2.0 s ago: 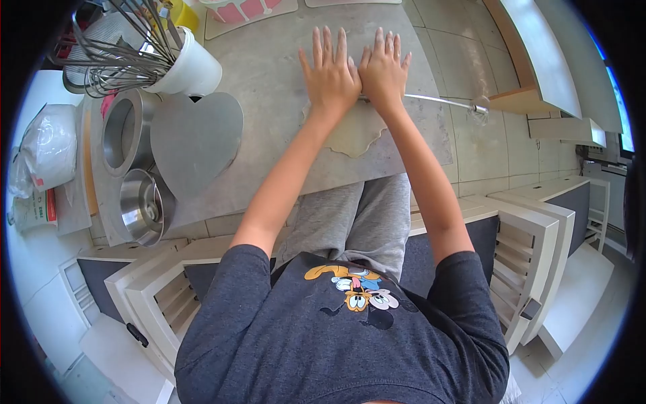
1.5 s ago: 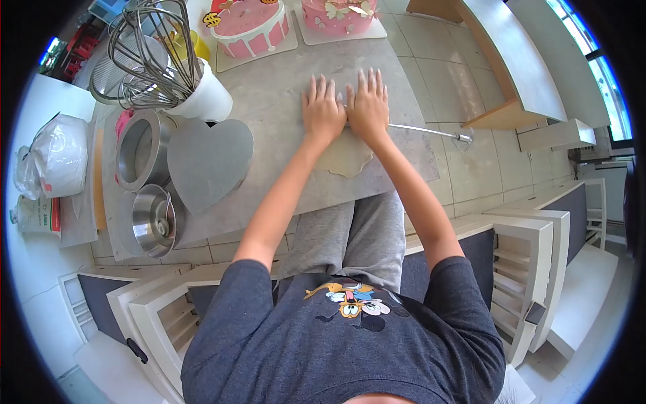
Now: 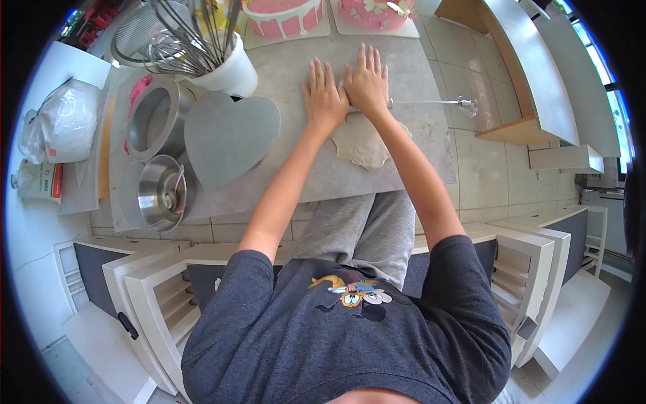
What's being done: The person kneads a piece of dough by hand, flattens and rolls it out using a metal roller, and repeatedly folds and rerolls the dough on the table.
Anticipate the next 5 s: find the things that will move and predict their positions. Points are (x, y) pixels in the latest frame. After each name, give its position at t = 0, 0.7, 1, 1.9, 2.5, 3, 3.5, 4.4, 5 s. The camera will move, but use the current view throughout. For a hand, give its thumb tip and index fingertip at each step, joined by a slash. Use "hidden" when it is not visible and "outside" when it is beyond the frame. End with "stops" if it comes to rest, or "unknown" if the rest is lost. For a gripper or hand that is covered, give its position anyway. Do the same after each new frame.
pale piece of dough: (363, 137) (372, 130) (372, 130) (375, 127) (373, 129) (364, 142) (369, 132) (371, 146) (374, 132)
long steel whisk with cylindrical handle: (394, 103) (402, 145) (384, 170) (377, 178) (391, 172) (404, 137) (397, 161) (416, 153) (403, 166)
left hand: (339, 85)/(324, 66) (343, 129)/(343, 109) (341, 112)/(343, 91) (353, 109)/(362, 89) (366, 112)/(370, 87) (406, 81)/(407, 60) (367, 106)/(371, 88) (382, 112)/(380, 90) (368, 118)/(372, 93)
right hand: (346, 68)/(365, 46) (390, 151)/(394, 136) (363, 163)/(370, 151) (346, 157)/(355, 129) (365, 144)/(386, 122) (398, 106)/(419, 94) (372, 136)/(396, 121) (394, 128)/(417, 110) (382, 145)/(395, 116)

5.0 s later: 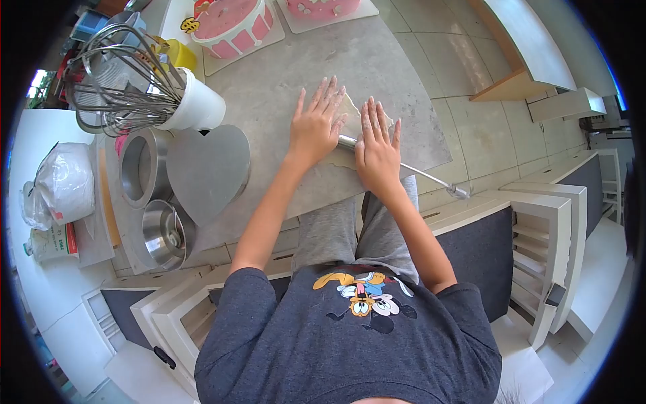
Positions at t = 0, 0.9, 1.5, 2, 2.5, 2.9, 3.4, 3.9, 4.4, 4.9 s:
pale piece of dough: (350, 129) (345, 127) (348, 127) (345, 146) (347, 121) (340, 150) (343, 123) (345, 141) (341, 115) (349, 134)
long steel whisk with cylindrical handle: (388, 159) (378, 161) (380, 170) (386, 140) (385, 158) (380, 139) (385, 154) (389, 122) (383, 146) (396, 115)
left hand: (338, 116)/(337, 89) (334, 126)/(347, 94) (336, 135)/(335, 104) (347, 91)/(340, 59) (338, 125)/(337, 94) (343, 96)/(342, 63) (334, 127)/(329, 99) (351, 80)/(348, 47) (336, 119)/(331, 88) (364, 56)/(351, 27)
right hand: (360, 142)/(367, 108) (352, 135)/(350, 97) (345, 137)/(361, 109) (354, 94)/(378, 66) (350, 124)/(367, 95) (353, 97)/(376, 68) (352, 125)/(365, 97) (358, 75)/(381, 47) (343, 119)/(359, 90) (370, 59)/(390, 38)

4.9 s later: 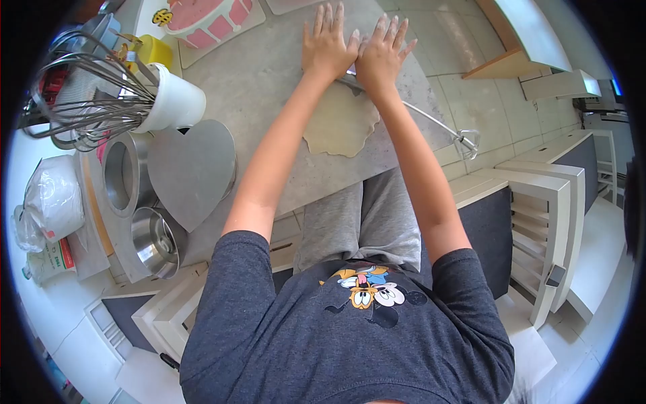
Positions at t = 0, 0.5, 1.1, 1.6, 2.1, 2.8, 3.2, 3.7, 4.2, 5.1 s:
pale piece of dough: (341, 119) (335, 130) (342, 116) (339, 121) (343, 111) (339, 106) (336, 106) (341, 96) (321, 103) (328, 62)
long steel whisk with cylindrical handle: (392, 97) (381, 109) (394, 96) (385, 122) (394, 112) (381, 69) stops
left hand: (354, 34)/(339, 4) (337, 67)/(329, 38) (348, 24)/(336, 14) (304, 99)/(278, 79) (351, 159)/(341, 116) (354, 153)/(355, 137) (359, 144)/(357, 124) (327, 104)/(328, 102) (305, 100)/(314, 93) (311, 82)/(321, 67)
right hand: (361, 37)/(383, 15) (340, 68)/(356, 41) (378, 44)/(399, 27) (416, 164)/(423, 142) (448, 170)/(443, 151) (414, 107)/(412, 93) (372, 133)/(360, 110) (378, 118)/(381, 82) (350, 109)/(341, 78) (336, 77)/(328, 57)

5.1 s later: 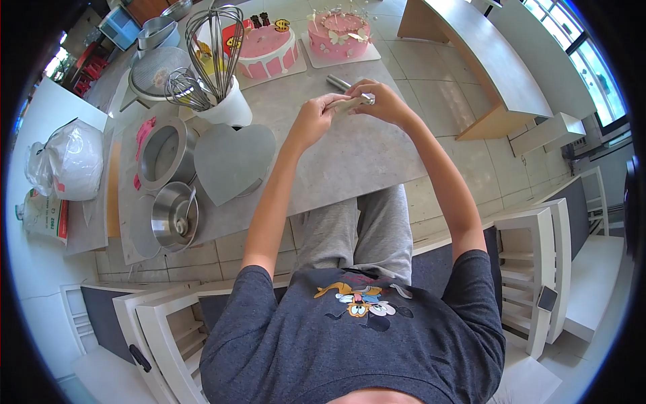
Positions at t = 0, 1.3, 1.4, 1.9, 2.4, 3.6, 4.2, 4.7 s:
pale piece of dough: (348, 102) (360, 158) (360, 157) (365, 156) (364, 153) (352, 156) (350, 163) (346, 144)
left hand: (338, 108)/(345, 100) (343, 149)/(344, 151) (342, 148)/(343, 149) (358, 158)/(357, 134) (362, 166)/(367, 149) (353, 154)/(354, 145) (350, 150)/(343, 134) (344, 143)/(343, 132)
right hand: (354, 109)/(350, 96) (374, 152)/(367, 141) (376, 150)/(368, 138) (364, 158)/(373, 131) (375, 171)/(376, 147) (370, 143)/(370, 128) (355, 163)/(355, 147) (379, 154)/(370, 149)

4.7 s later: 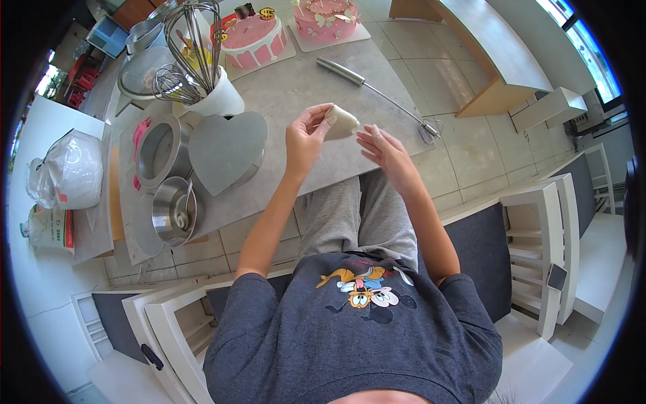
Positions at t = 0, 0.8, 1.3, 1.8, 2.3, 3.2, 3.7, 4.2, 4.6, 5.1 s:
pale piece of dough: (339, 123) (356, 144) (356, 172) (352, 172) (346, 166) (302, 180) (282, 186) (287, 191) (299, 162) (314, 135)
left hand: (335, 121)/(334, 110) (345, 143)/(355, 145) (344, 149)/(367, 159) (356, 174)/(364, 169) (346, 163)/(356, 164) (308, 192)/(307, 175) (280, 188)/(288, 173) (274, 184)/(291, 181) (291, 161)/(300, 161) (314, 136)/(317, 132)
right hand: (372, 130)/(364, 127) (361, 144)/(350, 129) (364, 177)/(346, 153) (355, 164)/(344, 170) (349, 164)/(334, 158) (299, 185)/(296, 179) (280, 181)/(275, 178) (287, 183)/(279, 179) (295, 161)/(290, 156) (334, 125)/(329, 119)

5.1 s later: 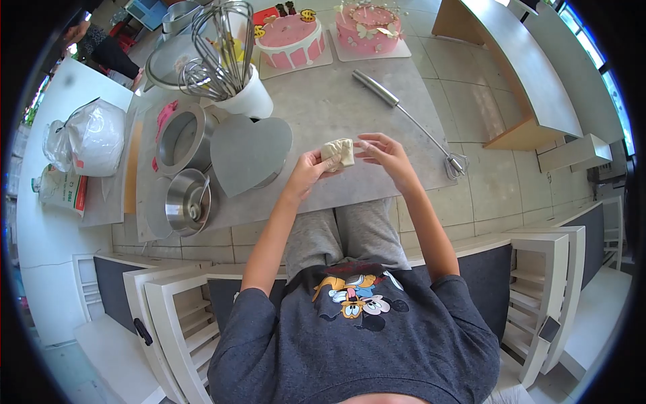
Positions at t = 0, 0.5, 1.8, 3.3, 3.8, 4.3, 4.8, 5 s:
pale piece of dough: (338, 155) (328, 164) (329, 169) hidden hidden hidden hidden hidden
heart-shaped metal plate: (249, 151) (249, 151) (249, 151) (349, 140) (347, 150) (347, 141) (342, 141) (348, 145)
left hand: (338, 156)/(342, 151) (319, 155)/(327, 158) (325, 175)/(325, 166) (300, 141)/(297, 125) (374, 132)/(367, 110) (375, 131)/(367, 105) (370, 163)/(364, 129) (352, 179)/(358, 152)
right hand: (361, 148)/(356, 139) (320, 164)/(315, 160) (328, 161)/(318, 160) (387, 122)/(386, 125) (387, 126)/(389, 119) (323, 131)/(320, 108) (368, 114)/(371, 99) (408, 117)/(416, 108)

